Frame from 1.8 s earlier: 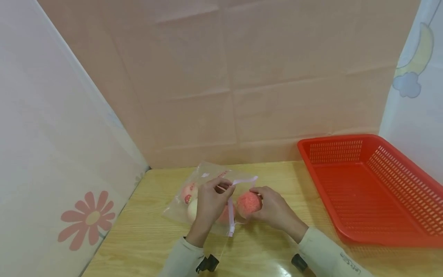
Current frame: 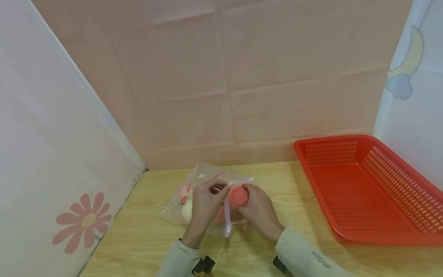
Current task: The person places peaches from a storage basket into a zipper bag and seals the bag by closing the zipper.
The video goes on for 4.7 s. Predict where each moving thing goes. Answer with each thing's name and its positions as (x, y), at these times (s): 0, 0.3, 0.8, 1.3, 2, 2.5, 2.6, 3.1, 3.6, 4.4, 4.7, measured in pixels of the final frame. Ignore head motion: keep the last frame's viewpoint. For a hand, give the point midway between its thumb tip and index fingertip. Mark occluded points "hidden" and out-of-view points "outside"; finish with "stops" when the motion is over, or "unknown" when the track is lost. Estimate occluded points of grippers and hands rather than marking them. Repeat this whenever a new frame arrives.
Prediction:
pink peach: (238, 196) (236, 197) (233, 202) (231, 197) (230, 197) (229, 199) (229, 199) (229, 199) (226, 199) (232, 196) (234, 196)
clear zipper bag: (205, 199) (205, 199) (205, 200) (204, 199) (203, 200) (203, 200) (204, 200) (207, 201) (207, 202) (214, 199) (217, 199)
left hand: (233, 189) (232, 189) (230, 190) (229, 191) (228, 190) (228, 192) (229, 193) (231, 207) (219, 221) (219, 218) (219, 217)
right hand: (242, 199) (242, 199) (239, 206) (236, 201) (233, 198) (245, 196) (248, 193) (259, 185) (257, 187) (265, 184) (269, 187)

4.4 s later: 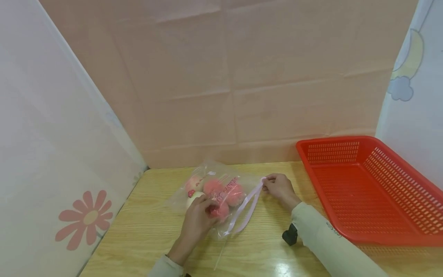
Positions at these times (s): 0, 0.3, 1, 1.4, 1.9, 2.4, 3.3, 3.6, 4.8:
pink peach: (234, 195) (237, 195) (239, 196) (241, 199) (246, 201) (252, 201) (253, 200) (253, 200) (257, 201)
clear zipper bag: (217, 198) (219, 198) (223, 196) (227, 197) (236, 197) (244, 195) (246, 193) (247, 193) (247, 190)
left hand: (222, 216) (221, 216) (225, 210) (223, 209) (226, 207) (231, 201) (221, 222) (217, 222) (217, 215)
right hand: (267, 183) (271, 186) (272, 188) (278, 196) (285, 207) (291, 215) (283, 227) (285, 226) (294, 215)

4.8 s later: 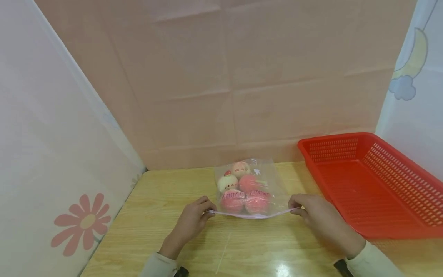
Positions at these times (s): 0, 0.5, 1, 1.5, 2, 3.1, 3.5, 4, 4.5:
left hand: (218, 217) (215, 210) (212, 205) (214, 210) (213, 206) (212, 215) stops
right hand: (296, 215) (294, 204) (290, 201) (286, 211) (289, 207) (274, 218) (233, 218) (213, 215) (211, 217)

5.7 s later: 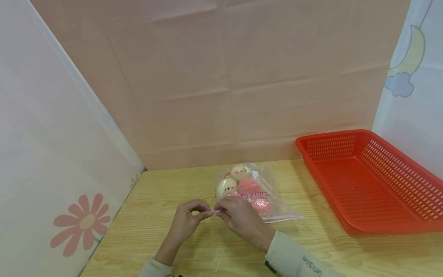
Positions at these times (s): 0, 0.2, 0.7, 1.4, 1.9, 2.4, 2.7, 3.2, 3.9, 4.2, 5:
right hand: (218, 216) (219, 216) (219, 218) (221, 218) (223, 216) (226, 217) (229, 217) (233, 218) (239, 217) (243, 216) (250, 215)

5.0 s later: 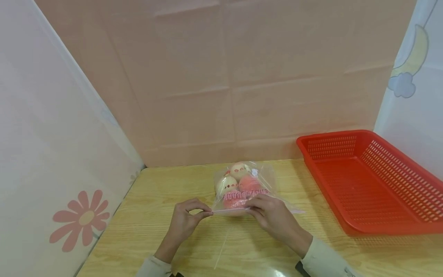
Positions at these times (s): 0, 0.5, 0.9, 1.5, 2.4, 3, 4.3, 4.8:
right hand: (249, 213) (253, 214) (256, 214) (261, 214) (271, 213) (278, 213) (286, 212) (292, 210)

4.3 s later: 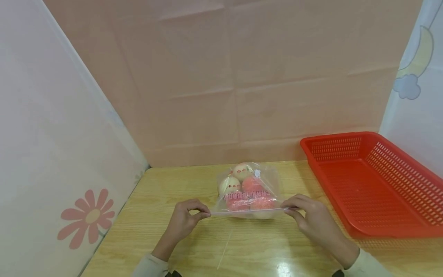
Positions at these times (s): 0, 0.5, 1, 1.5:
left hand: (213, 218) (212, 218) (212, 217) (212, 229)
right hand: (288, 213) (294, 212) (298, 212) (302, 229)

